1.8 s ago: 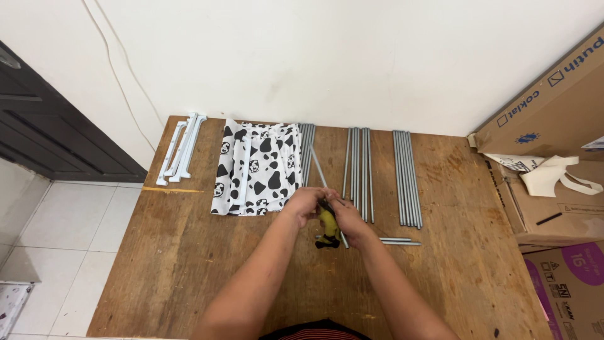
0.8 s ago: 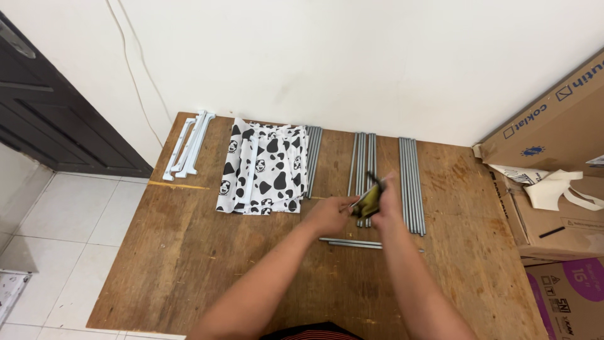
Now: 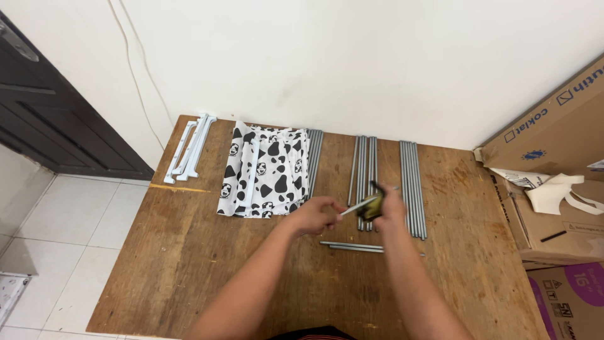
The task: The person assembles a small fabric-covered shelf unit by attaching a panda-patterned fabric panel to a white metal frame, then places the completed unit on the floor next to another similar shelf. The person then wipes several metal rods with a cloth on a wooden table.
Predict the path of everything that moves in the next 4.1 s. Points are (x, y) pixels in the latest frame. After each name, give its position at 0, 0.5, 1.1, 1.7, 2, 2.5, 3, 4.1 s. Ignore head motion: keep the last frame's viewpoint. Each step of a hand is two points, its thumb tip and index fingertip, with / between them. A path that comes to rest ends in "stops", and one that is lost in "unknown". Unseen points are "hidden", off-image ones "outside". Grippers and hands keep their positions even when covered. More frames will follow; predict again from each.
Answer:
yellow and gray cloth: (372, 205) (360, 201) (363, 201) (335, 238) (331, 237) (336, 243) (307, 273) (314, 267)
gray metal rod: (364, 203) (380, 183) (382, 176) (331, 201) (318, 186) (329, 179) (360, 170) (359, 245)
left hand: (341, 217)/(343, 213) (356, 201)/(356, 197) (347, 201)/(351, 219) (332, 187)/(342, 196) (322, 175)/(324, 185) (327, 196)/(333, 198) (340, 193)/(337, 191) (341, 245)/(340, 242)
right hand: (383, 182)/(374, 184) (365, 178)/(365, 182) (362, 177)/(361, 186) (323, 210)/(321, 216) (314, 218)/(320, 220) (319, 221)/(322, 228) (315, 266)/(324, 246) (384, 261)/(389, 246)

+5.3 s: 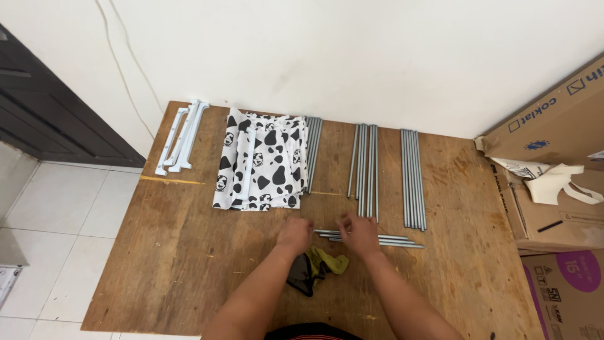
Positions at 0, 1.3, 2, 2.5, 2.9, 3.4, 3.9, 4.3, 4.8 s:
yellow and gray cloth: (314, 268) (314, 268) (305, 277) (356, 203) (376, 180) (390, 178) (411, 184) (443, 174) (436, 178)
gray metal rod: (353, 161) (343, 176) (328, 182) (343, 163) (388, 164) (397, 180) (390, 194) (396, 188) (392, 190)
left hand: (311, 230)/(312, 227) (336, 191)/(331, 195) (317, 218)/(312, 215) (329, 192)/(327, 196) (354, 192)/(353, 192) (364, 202)/(358, 210) (356, 200)/(346, 215) stops
right hand: (338, 223)/(342, 218) (333, 213)/(338, 216) (319, 270)/(315, 251) (371, 197)/(368, 187) (405, 173)/(372, 161) (421, 153)/(393, 158) (447, 177)/(417, 167) (481, 181)/(458, 161) (462, 196)/(452, 164)

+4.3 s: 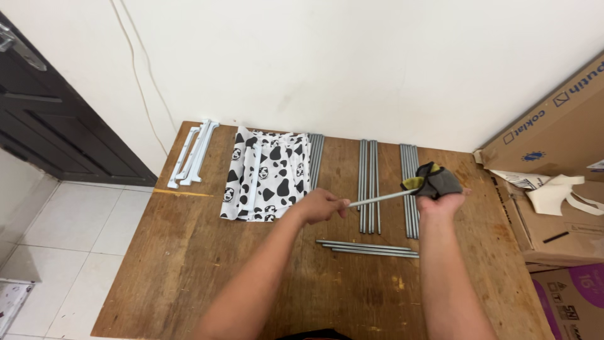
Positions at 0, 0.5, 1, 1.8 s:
yellow and gray cloth: (433, 182) (427, 187) (410, 188) (397, 187)
right hand: (471, 190)/(448, 171) (454, 204)/(443, 174) (441, 190)/(423, 175) (419, 171)/(400, 171)

